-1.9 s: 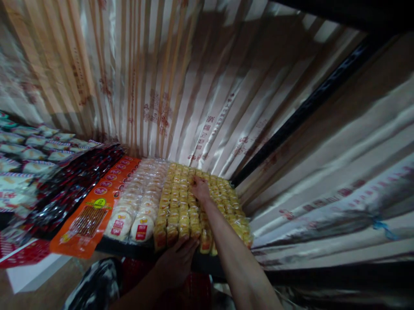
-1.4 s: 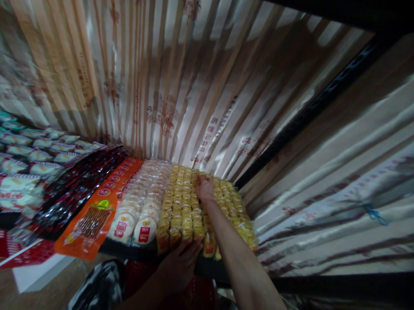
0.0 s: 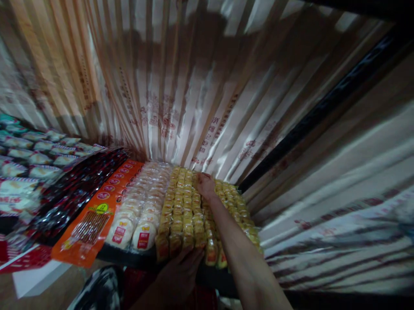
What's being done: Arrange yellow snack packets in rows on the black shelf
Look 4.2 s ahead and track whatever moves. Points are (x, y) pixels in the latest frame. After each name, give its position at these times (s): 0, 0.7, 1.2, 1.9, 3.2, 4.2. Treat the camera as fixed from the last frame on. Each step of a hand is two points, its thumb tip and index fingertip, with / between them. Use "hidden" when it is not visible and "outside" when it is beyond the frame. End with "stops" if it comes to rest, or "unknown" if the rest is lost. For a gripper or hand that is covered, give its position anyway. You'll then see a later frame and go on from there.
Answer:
row of yellow snack packets: (208, 224) (208, 224) (208, 224) (211, 217) (207, 215) (206, 205)
left hand: (198, 278)/(203, 260) (195, 282)/(203, 262) (193, 283)/(198, 271) (206, 286)/(211, 274) unknown

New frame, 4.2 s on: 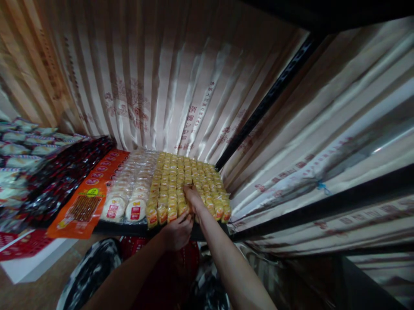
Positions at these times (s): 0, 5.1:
right hand: (184, 186)/(186, 185) (180, 161)/(180, 159)

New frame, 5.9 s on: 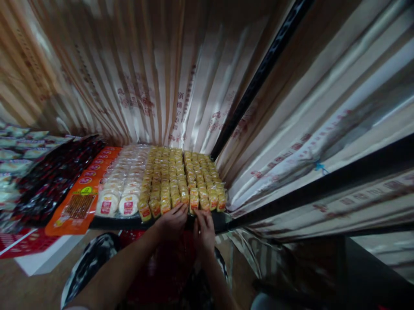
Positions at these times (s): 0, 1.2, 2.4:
row of yellow snack packets: (191, 178) (199, 186) (190, 177)
right hand: (197, 219)/(193, 210) (194, 221)/(193, 207) (192, 201)/(193, 196)

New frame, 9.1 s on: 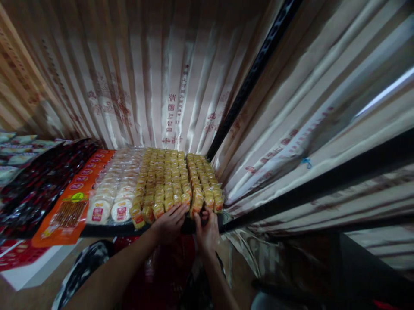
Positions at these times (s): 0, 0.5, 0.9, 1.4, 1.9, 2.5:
left hand: (183, 229)/(187, 215) (181, 229)/(188, 217) (182, 229)/(186, 218) (184, 226)/(190, 219) (192, 226)/(197, 214) (191, 226)/(197, 212)
right hand: (199, 212)/(205, 206) (195, 211)/(201, 204) (195, 212)/(201, 202) (195, 212)/(202, 202) (199, 212)/(200, 202) (200, 203)/(200, 195)

